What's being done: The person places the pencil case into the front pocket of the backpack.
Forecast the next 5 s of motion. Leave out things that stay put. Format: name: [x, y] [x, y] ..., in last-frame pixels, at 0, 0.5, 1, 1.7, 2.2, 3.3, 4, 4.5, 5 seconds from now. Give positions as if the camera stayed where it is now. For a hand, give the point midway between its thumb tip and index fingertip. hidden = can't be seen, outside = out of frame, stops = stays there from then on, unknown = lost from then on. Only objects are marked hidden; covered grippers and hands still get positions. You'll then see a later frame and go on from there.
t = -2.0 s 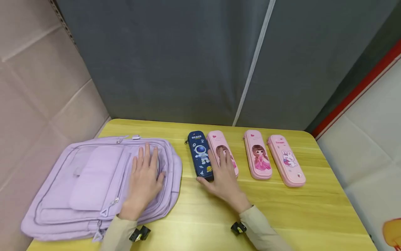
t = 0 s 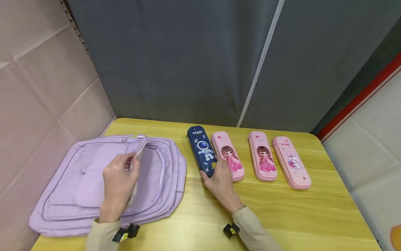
navy astronaut pencil case: [202, 151] [190, 152] [173, 163] [151, 181] [145, 181] [132, 184] [133, 186] [138, 187] [138, 187]
left hand: [132, 157] [121, 154] [116, 152] [114, 151] [112, 151] [114, 151] [115, 151] [117, 151] [119, 153]
right hand: [209, 165] [198, 166] [184, 177] [166, 190] [159, 186] [139, 184] [136, 186] [158, 170] [190, 152]

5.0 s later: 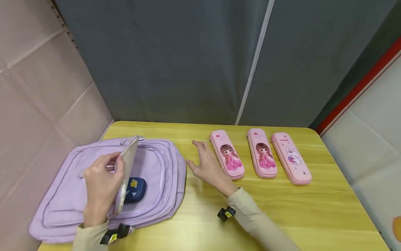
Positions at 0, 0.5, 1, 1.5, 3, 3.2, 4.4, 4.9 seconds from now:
pink princess pencil case: [227, 154] [227, 154] [225, 152] [227, 152] [211, 148] [204, 151] [164, 165] [156, 164]
left hand: [116, 156] [121, 156] [123, 158] [125, 159] [127, 160] [126, 160] [124, 163] [123, 163]
right hand: [189, 152] [215, 148] [230, 154] [235, 165] [223, 165] [217, 167] [183, 171] [174, 165]

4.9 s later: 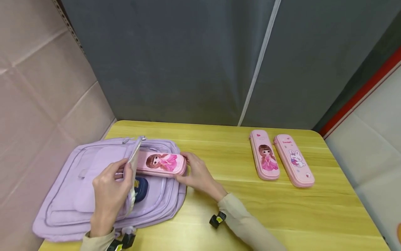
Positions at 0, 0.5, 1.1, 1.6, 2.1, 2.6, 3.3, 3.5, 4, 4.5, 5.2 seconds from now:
pink princess pencil case: [158, 164] [153, 160] [148, 159] [144, 161] stops
left hand: [125, 163] [126, 163] [125, 163] [114, 163] [100, 167] [97, 169] [94, 172] stops
right hand: [176, 165] [167, 160] [160, 160] [156, 162] [155, 164] [167, 163] [211, 159] [222, 157] [252, 159] [266, 165] [272, 170]

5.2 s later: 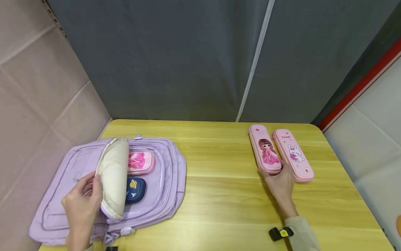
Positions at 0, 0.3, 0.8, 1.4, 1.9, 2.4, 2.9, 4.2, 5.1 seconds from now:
pink princess pencil case: [265, 149] [264, 147] [258, 141] [239, 140] [222, 144] [191, 164] [167, 184] [152, 181] [141, 181]
left hand: [92, 175] [93, 174] [95, 172] [95, 167] [94, 166] [94, 165] [95, 165] [102, 160] [105, 161]
right hand: [271, 167] [271, 165] [266, 161] [248, 160] [234, 165] [208, 180] [190, 195] [179, 182] [167, 184]

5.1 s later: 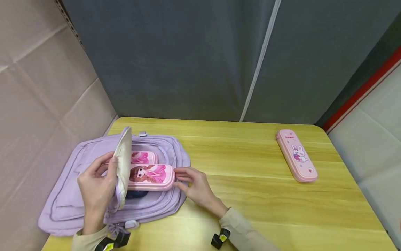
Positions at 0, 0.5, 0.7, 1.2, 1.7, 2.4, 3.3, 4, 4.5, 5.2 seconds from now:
right hand: [172, 180] [163, 179] [159, 179] [153, 179] [149, 179] [177, 169] [229, 154] [272, 155] [299, 162] [309, 172]

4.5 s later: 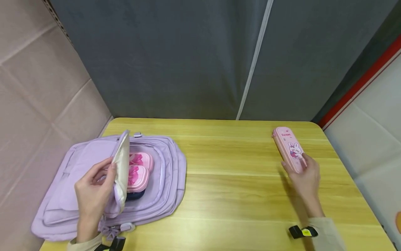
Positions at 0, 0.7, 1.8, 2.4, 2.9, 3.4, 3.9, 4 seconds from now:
pink bunny pencil case: [293, 151] [293, 152] [280, 147] [257, 143] [237, 145] [218, 148] [189, 150] [183, 152]
right hand: [296, 160] [306, 170] [297, 163] [275, 158] [256, 158] [238, 158] [211, 158] [206, 158]

